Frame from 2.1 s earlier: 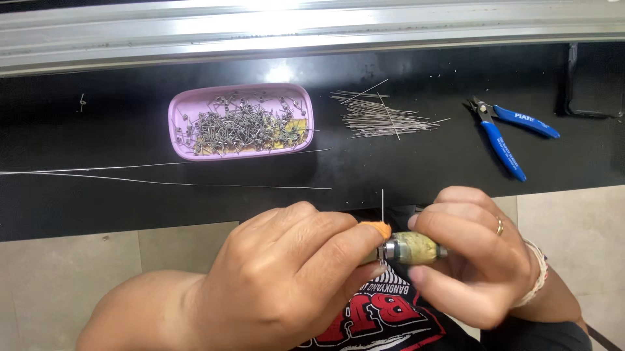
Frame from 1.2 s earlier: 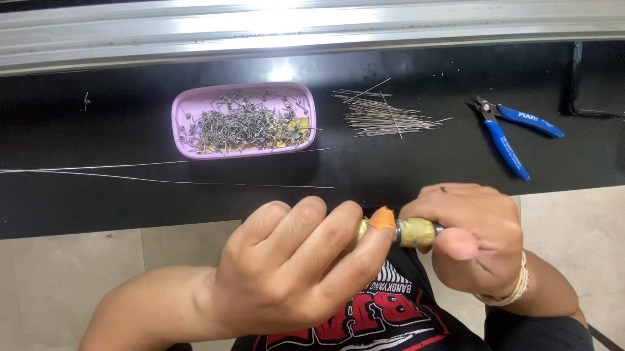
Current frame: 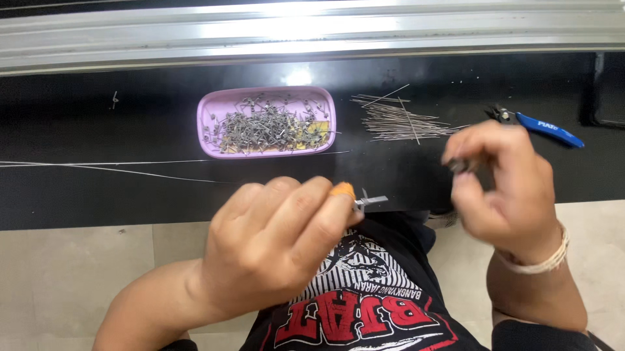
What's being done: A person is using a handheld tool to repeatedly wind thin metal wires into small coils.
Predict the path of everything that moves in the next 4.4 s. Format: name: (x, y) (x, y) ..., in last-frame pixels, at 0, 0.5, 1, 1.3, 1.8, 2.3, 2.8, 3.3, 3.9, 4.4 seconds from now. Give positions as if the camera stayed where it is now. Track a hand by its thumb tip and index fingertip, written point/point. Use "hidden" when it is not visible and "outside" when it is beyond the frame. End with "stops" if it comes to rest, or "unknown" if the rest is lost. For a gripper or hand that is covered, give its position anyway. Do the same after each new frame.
wooden-handled mandrel tool with steel pin: (355, 206) (226, 156) (351, 231) (394, 257) (418, 274) (415, 256) (409, 253) (396, 243) (383, 231) (404, 229)
yellowish winding tool with metal collar: (463, 165) (452, 146) (503, 174) (506, 171) (485, 218) (467, 259) (443, 253) (426, 236) (436, 237) (434, 229)
short thin metal wire: hidden hidden (420, 183) (426, 237) (431, 237) (415, 216) (416, 217) hidden hidden (405, 221)
left hand: (358, 211)/(346, 193) (238, 148)/(266, 121) (369, 253)/(371, 195) (409, 281)/(422, 232) (416, 280)/(428, 253) (409, 253)/(407, 235) (410, 254)/(404, 237) (404, 228)/(384, 235) (399, 227)/(402, 225) (386, 230)/(390, 217)
right hand: (459, 171)/(452, 155) (426, 131)/(428, 126) (449, 139)/(445, 148) (467, 175)/(434, 200) (447, 203)/(433, 211) (456, 274)/(459, 232) (455, 281)/(435, 241) (449, 266)/(428, 247) (469, 248)/(424, 225) (454, 254)/(428, 214)

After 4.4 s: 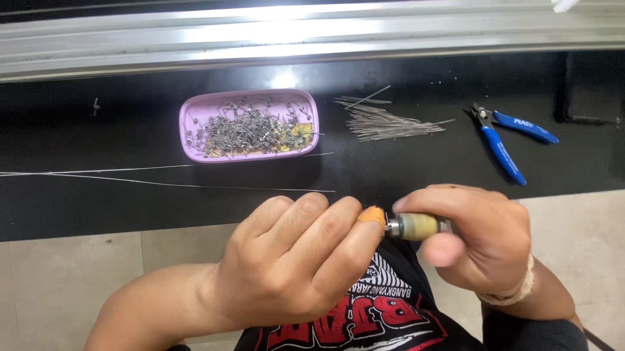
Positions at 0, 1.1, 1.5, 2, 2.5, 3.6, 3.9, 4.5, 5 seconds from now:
wooden-handled mandrel tool with steel pin: (385, 226) (312, 226) (371, 258) (385, 259) (384, 253) (352, 231) (358, 222) (363, 219) (289, 178)
yellowish winding tool with metal collar: (417, 226) (473, 157) (470, 167) (453, 221) (421, 249) (409, 236) (412, 227) (414, 216) (427, 147)
short thin metal wire: hidden (398, 147) (403, 226) (395, 216) (391, 212) hidden hidden (367, 212) hidden
left hand: (368, 228)/(371, 216) (336, 239)/(332, 183) (385, 279)/(395, 230) (384, 267)/(394, 235) (383, 259)/(386, 229) (367, 228)/(376, 223) (376, 222)/(372, 214) (356, 221)/(348, 211) (287, 188)/(282, 174)
right hand: (435, 250)/(412, 213) (426, 131)/(428, 134) (432, 176)/(410, 195) (431, 231)/(459, 224) (424, 272)/(432, 246) (422, 253)/(401, 243) (434, 241)/(401, 218) (413, 232)/(409, 192) (403, 141)/(404, 124)

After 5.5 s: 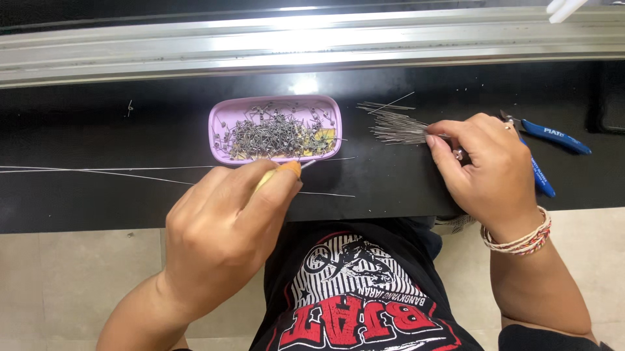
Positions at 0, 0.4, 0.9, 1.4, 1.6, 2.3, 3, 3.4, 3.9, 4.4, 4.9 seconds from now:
wooden-handled mandrel tool with steel pin: (270, 178) (270, 167) (347, 230) (386, 253) (396, 265) (416, 273) (419, 265) (405, 266) (378, 238) (373, 228) (376, 217)
yellowish winding tool with metal collar: (459, 154) (463, 154) (499, 164) (504, 172) (506, 176) (482, 225) (460, 271) (441, 268) (433, 250) (428, 238) (422, 228)
short thin metal wire: hidden hidden (416, 144) (432, 226) (430, 240) (429, 233) (419, 225) (415, 227) (395, 215) (397, 228) (400, 241)
left hand: (284, 180)/(289, 169) (271, 162)/(280, 130) (371, 249)/(373, 198) (403, 277)/(412, 224) (411, 285)/(424, 237) (414, 282)/(424, 253) (413, 260)/(408, 251) (402, 275)/(405, 243) (398, 241)/(399, 234) (385, 232)/(394, 220) (388, 223)/(389, 216)
right hand: (434, 135)/(431, 132) (439, 132)/(435, 134) (449, 131)/(453, 132) (470, 179)/(453, 190) (471, 180)/(442, 202) (449, 199)/(435, 207) (453, 276)/(458, 248) (446, 275)/(450, 288) (429, 273)/(430, 252) (430, 257)/(423, 248) (432, 249)/(419, 236)

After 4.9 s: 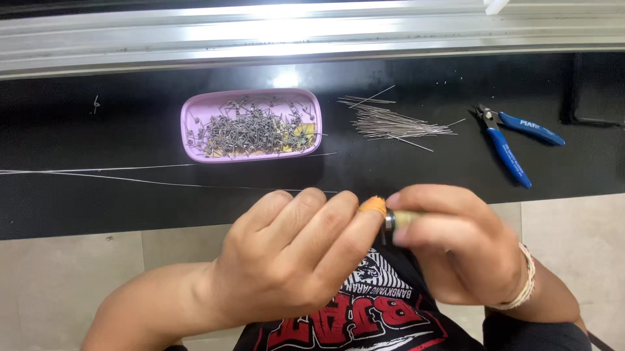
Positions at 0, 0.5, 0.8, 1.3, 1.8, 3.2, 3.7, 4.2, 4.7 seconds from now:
wooden-handled mandrel tool with steel pin: (359, 212) (339, 204) (237, 179) (292, 225) (371, 257) (370, 249) (362, 229) (392, 231) (388, 231)
yellowish winding tool with metal collar: (406, 221) (437, 169) (430, 150) (462, 155) (477, 170) (427, 254) (410, 236) (417, 232) (419, 231)
short thin metal wire: (384, 235) (346, 199) hidden hidden hidden hidden hidden hidden hidden
short thin metal wire: hidden hidden hidden (394, 142) (407, 232) (399, 222) hidden hidden hidden
left hand: (372, 217)/(373, 210) (345, 220)/(331, 197) (246, 177)/(282, 158) (316, 230)/(311, 182) (387, 280)/(399, 225) (380, 261)/(393, 242) (378, 240)/(366, 247) (381, 234)/(379, 220) (375, 231)/(374, 222)
right hand: (417, 242)/(404, 229) (436, 175)/(428, 160) (407, 143)/(411, 125) (423, 133)/(423, 137) (442, 176)/(416, 197) (439, 288)/(414, 241) (424, 274)/(404, 255) (431, 253)/(409, 229) (434, 250)/(407, 212)

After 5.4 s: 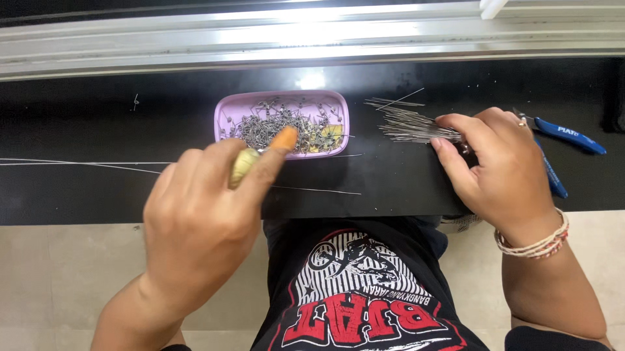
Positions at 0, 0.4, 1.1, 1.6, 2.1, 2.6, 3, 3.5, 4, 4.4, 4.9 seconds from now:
wooden-handled mandrel tool with steel pin: (244, 166) (309, 220) (405, 273) (419, 266) (389, 245) (420, 273) (400, 256) (394, 238) (406, 252) (397, 236) (390, 225)
yellowish winding tool with metal collar: (464, 148) (495, 161) (507, 208) (492, 245) (477, 264) (479, 264) (480, 263) (482, 263) (448, 251) (448, 242) (445, 231)
short thin metal wire: hidden (424, 128) (438, 239) (431, 222) (424, 213) (441, 235) (442, 235) (429, 207) (423, 217) (411, 212) hidden
left hand: (234, 161)/(293, 132) (333, 225)/(329, 176) (416, 287)/(434, 253) (418, 270)/(419, 245) (410, 249)/(404, 244) (417, 279)/(429, 251) (407, 259)/(430, 255) (411, 246)/(418, 227) (414, 259)/(415, 228) (413, 229)/(423, 230) (408, 225)/(411, 216)
right hand: (437, 139)/(440, 125) (450, 128)/(449, 130) (448, 217)/(435, 228) (466, 247)/(503, 252) (468, 273)/(465, 240) (456, 218)/(433, 222) (453, 223)/(437, 224) (468, 267)/(479, 242) (449, 262)/(452, 244) (489, 259)/(436, 238) (480, 252)/(431, 211)

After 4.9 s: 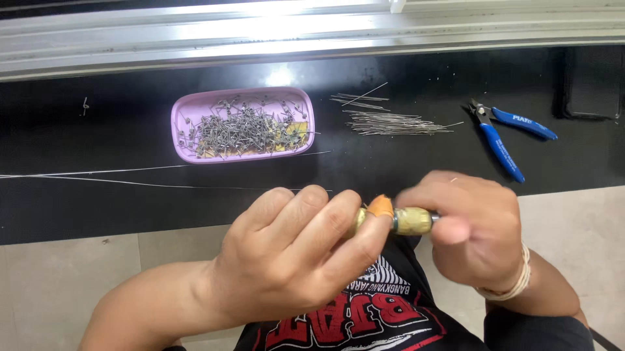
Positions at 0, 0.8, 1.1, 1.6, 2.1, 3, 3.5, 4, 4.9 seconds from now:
wooden-handled mandrel tool with steel pin: (358, 219) (378, 218) (321, 192) (246, 172) (306, 207) (361, 244) (377, 258) (383, 244) (358, 234)
yellowish winding tool with metal collar: (413, 221) (413, 219) (440, 151) (444, 142) (456, 145) (463, 163) (469, 177) (444, 249) (416, 234)
short thin metal wire: hidden hidden hidden hidden (385, 115) (400, 228) (406, 225) (393, 204) (377, 203)
left hand: (376, 218)/(378, 209) (364, 221)/(364, 206) (322, 199)/(314, 186) (251, 173)/(253, 137) (326, 221)/(328, 170) (383, 268)/(390, 211) (393, 273)/(400, 237) (385, 256)/(387, 225) (377, 227)/(378, 228)
right hand: (446, 239)/(400, 203) (431, 239)/(401, 200) (429, 162)/(418, 144) (415, 120)/(411, 123) (415, 118)/(413, 119) (430, 179)/(413, 187) (428, 186)/(406, 204) (435, 244)/(447, 232) (433, 264)/(403, 222)

